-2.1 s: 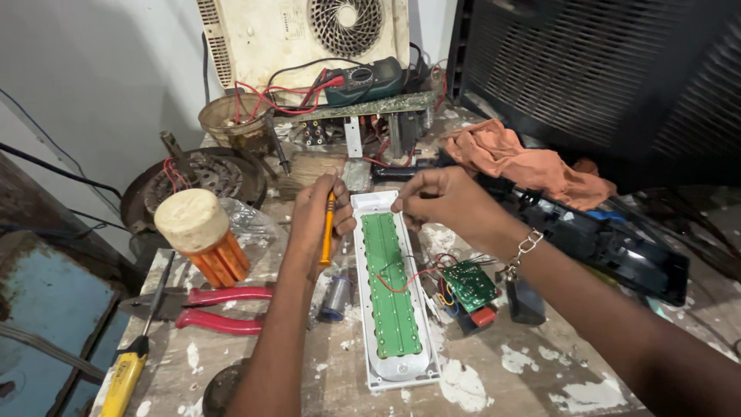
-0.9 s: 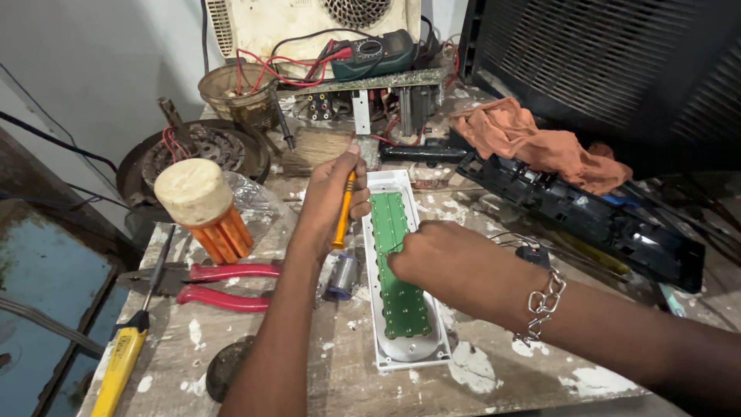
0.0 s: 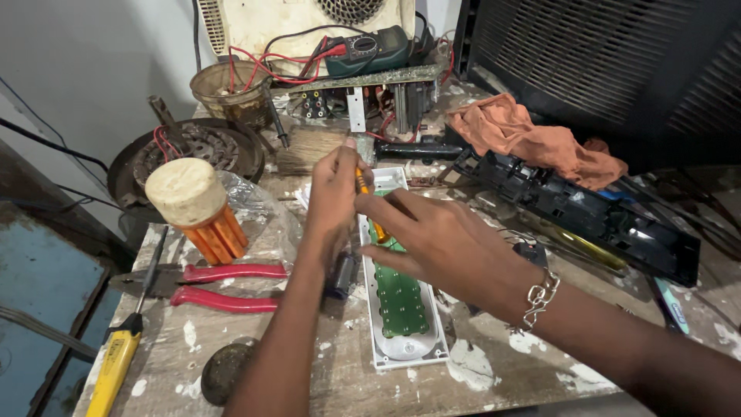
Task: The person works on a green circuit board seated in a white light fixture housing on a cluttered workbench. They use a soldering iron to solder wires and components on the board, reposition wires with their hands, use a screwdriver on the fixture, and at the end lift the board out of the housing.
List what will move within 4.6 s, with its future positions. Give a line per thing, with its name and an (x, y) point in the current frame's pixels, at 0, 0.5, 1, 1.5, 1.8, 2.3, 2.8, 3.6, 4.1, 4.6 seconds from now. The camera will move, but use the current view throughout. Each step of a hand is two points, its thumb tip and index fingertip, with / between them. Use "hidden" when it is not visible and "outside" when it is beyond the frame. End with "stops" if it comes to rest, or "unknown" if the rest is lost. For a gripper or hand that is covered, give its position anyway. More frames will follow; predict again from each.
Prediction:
small orange screwdriver: (368, 203) (485, 255) (466, 283) (459, 285) (459, 284) (456, 283) (456, 278) (416, 169) (360, 210) (371, 222)
left hand: (350, 136)/(363, 167) (411, 174)/(395, 179) (399, 192)/(389, 188) (399, 193)/(389, 189) (400, 193)/(388, 190) (400, 192)/(389, 189) (399, 195)/(389, 189) (419, 208)/(417, 167) (361, 223)/(359, 208) (369, 242)/(355, 229)
right hand: (370, 255)/(367, 208) (497, 265)/(465, 249) (499, 314)/(477, 276) (484, 313)/(463, 278) (483, 313)/(466, 279) (477, 311)/(464, 281) (475, 306)/(458, 273) (449, 200)/(439, 184) (422, 275)/(414, 260) (420, 273)/(413, 264)

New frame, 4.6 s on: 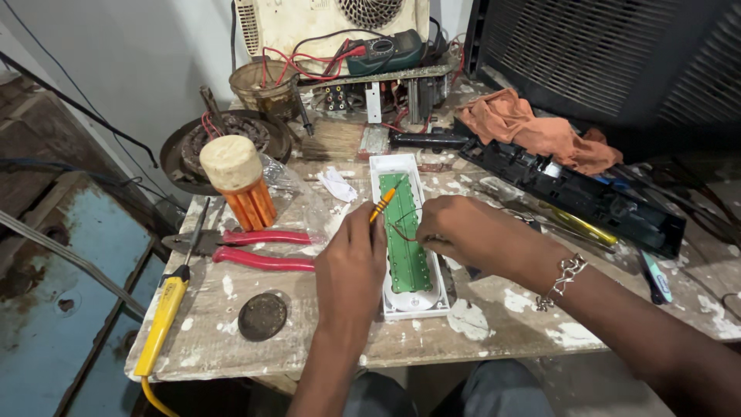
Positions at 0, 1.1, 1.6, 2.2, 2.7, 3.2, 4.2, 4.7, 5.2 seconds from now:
small orange screwdriver: (383, 202) (367, 186) (367, 184) (361, 185) (355, 183) stops
thin red and black wires: (409, 236) (413, 223) (417, 224) (414, 222) (409, 223) stops
left hand: (382, 220)/(369, 208) (367, 202)/(360, 192) (368, 198)/(361, 189) (360, 199)/(353, 188) (354, 198)/(349, 188) (351, 196)/(347, 187) stops
right hand: (427, 251)/(422, 243) (433, 233)/(426, 225) (437, 233)/(433, 226) (434, 232)/(434, 227) (432, 232)/(430, 226) (431, 235)/(428, 226) (432, 229)/(429, 224) (433, 233)/(429, 222) (430, 224)/(429, 222)

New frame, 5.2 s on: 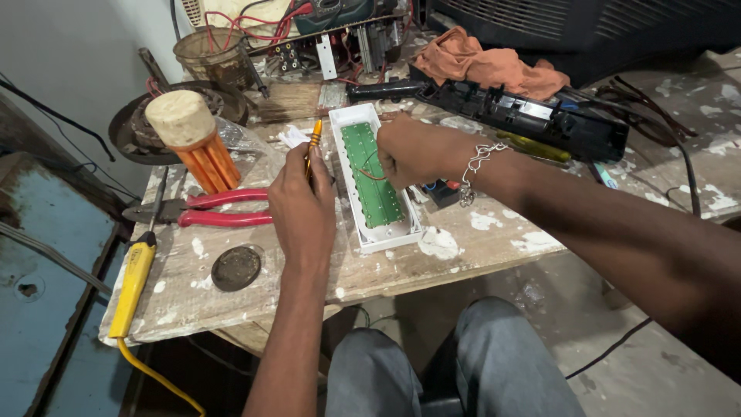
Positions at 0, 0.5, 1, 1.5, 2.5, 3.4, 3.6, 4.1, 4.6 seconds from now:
small orange screwdriver: (315, 139) (315, 139) (314, 140) (314, 139) (336, 155) (356, 170) (353, 167) (357, 159) (362, 167)
left hand: (314, 155)/(308, 149) (314, 154)/(309, 148) (313, 153)/(309, 147) (314, 153)/(309, 147) (356, 169)/(331, 157) (357, 179)/(350, 155) (354, 180)/(353, 163) (350, 176)/(347, 150) (348, 184)/(354, 158)
right hand: (401, 177)/(399, 176) (396, 184)/(390, 173) (391, 175)/(380, 172) (392, 166)/(386, 168) (376, 165)/(371, 151) (374, 164)/(368, 156) (371, 165)/(366, 160) (369, 165)/(364, 160) (379, 173)/(372, 172)

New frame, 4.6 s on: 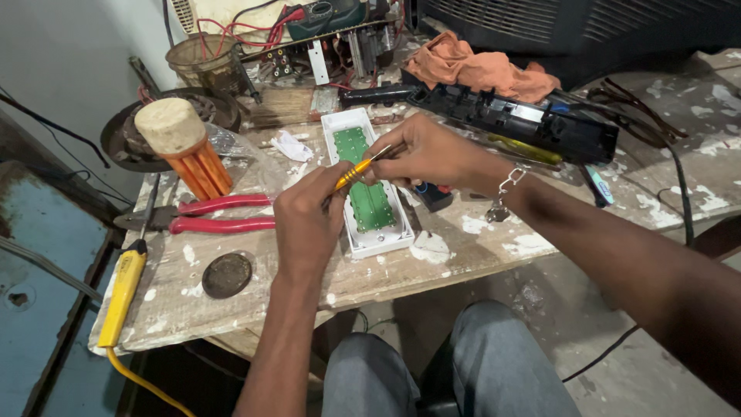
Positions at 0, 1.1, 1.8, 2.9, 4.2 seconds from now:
small orange screwdriver: (355, 171) (356, 159) (356, 155) (347, 154) (414, 125)
thin red and black wires: (369, 182) (372, 177) (374, 176) (371, 179) (382, 163)
left hand: (342, 188)/(347, 162) (344, 178)/(346, 150) (344, 177)/(344, 149) (339, 171)/(334, 149) (374, 195)/(375, 196)
right hand: (373, 177)/(366, 176) (400, 178)/(401, 172) (405, 187)/(408, 176) (398, 168)/(406, 168) (400, 150)/(407, 152)

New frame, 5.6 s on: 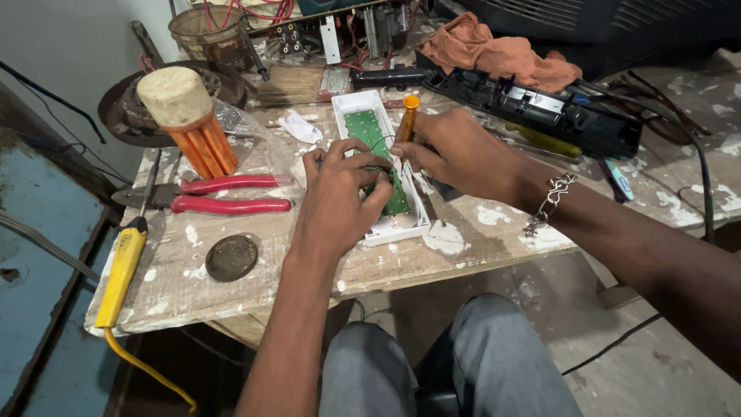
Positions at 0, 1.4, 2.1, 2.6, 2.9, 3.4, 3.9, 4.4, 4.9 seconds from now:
small orange screwdriver: (405, 127) (408, 124) hidden hidden hidden hidden hidden (421, 164) (419, 163)
left hand: (385, 186)/(385, 189) (412, 168)/(398, 156) (399, 175)/(398, 166) (414, 183)/(400, 159) (411, 181)/(408, 163) (402, 188)/(406, 172) (412, 189)/(406, 174) (411, 190)/(407, 182) (420, 190)/(405, 165)
right hand: (396, 152)/(409, 142) (397, 152)/(405, 147) (417, 146)/(424, 136) (420, 170)/(421, 161) (416, 176)/(418, 160) (407, 187)/(405, 178) (418, 177)/(424, 163) (418, 185)/(415, 166) (419, 180)/(424, 176)

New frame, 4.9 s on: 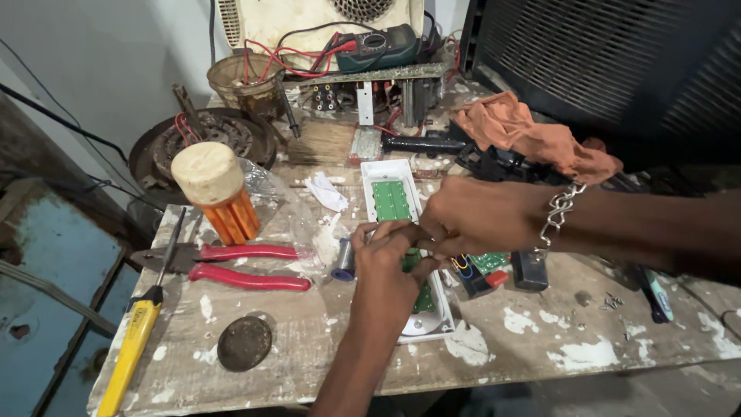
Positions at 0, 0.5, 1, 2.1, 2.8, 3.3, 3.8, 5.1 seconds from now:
small orange screwdriver: (442, 236) (441, 234) hidden hidden hidden hidden (450, 225) (572, 279)
left hand: (440, 261)/(427, 235) (429, 257)/(429, 247) (438, 263)/(428, 239) (428, 263)/(429, 244) (423, 257)/(430, 241) (415, 260)/(421, 237) (413, 265)/(411, 246) (376, 255)/(369, 249)
right hand: (441, 253)/(446, 247) (437, 264)/(431, 231) (448, 250)/(451, 239) (447, 244)/(444, 234) (431, 239)/(437, 226) (432, 236)/(461, 219) (456, 219)/(490, 205) (575, 287)/(568, 268)

